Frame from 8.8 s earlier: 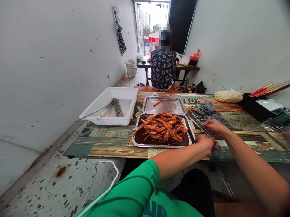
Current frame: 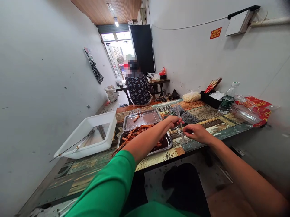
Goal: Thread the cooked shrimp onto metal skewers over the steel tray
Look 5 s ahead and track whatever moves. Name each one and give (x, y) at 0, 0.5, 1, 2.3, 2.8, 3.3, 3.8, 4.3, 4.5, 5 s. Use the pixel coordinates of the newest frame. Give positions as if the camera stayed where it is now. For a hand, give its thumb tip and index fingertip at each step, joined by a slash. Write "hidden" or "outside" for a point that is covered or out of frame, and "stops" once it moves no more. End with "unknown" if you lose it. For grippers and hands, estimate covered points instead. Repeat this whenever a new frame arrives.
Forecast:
bunch of metal skewers: (180, 124) (175, 122) hidden (175, 126) (174, 127) stops
single metal skewer: hidden hidden hidden hidden hidden hidden hidden (177, 124) (174, 125) (171, 138)
right hand: (185, 133)/(185, 134) (189, 135)/(189, 136) (195, 126)/(196, 128) (186, 142)/(185, 144) (204, 128)/(205, 131) (193, 126)/(197, 129) (179, 128)/(181, 129) (180, 127)/(183, 129) (178, 134)/(180, 135) (176, 156)/(175, 151)

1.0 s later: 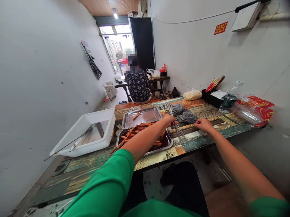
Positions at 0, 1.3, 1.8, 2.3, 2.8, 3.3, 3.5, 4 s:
single metal skewer: hidden hidden hidden hidden hidden (178, 123) (175, 124) (171, 137)
right hand: (195, 125)/(196, 127) (186, 141)/(186, 143) (204, 127)/(205, 130) (194, 125)/(197, 128) (179, 126)/(181, 128) (181, 126)/(183, 128) (179, 134)/(181, 134) (176, 155)/(175, 150)

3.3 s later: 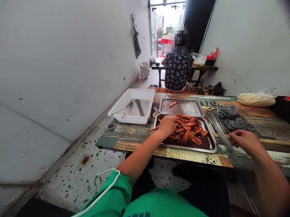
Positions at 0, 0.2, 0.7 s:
single metal skewer: (224, 129) (226, 130) (218, 144)
right hand: (228, 134)/(231, 137) (229, 143)/(231, 145) (223, 167)/(218, 159)

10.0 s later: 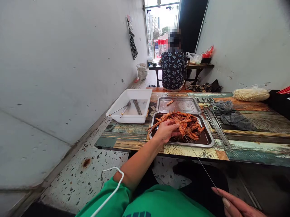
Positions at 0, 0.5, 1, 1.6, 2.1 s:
single metal skewer: hidden hidden (197, 159) (193, 145) (190, 145)
left hand: (180, 124)/(177, 124) (185, 127)/(179, 126) (187, 127)/(182, 126) (184, 124)/(180, 125) (182, 124)/(178, 125)

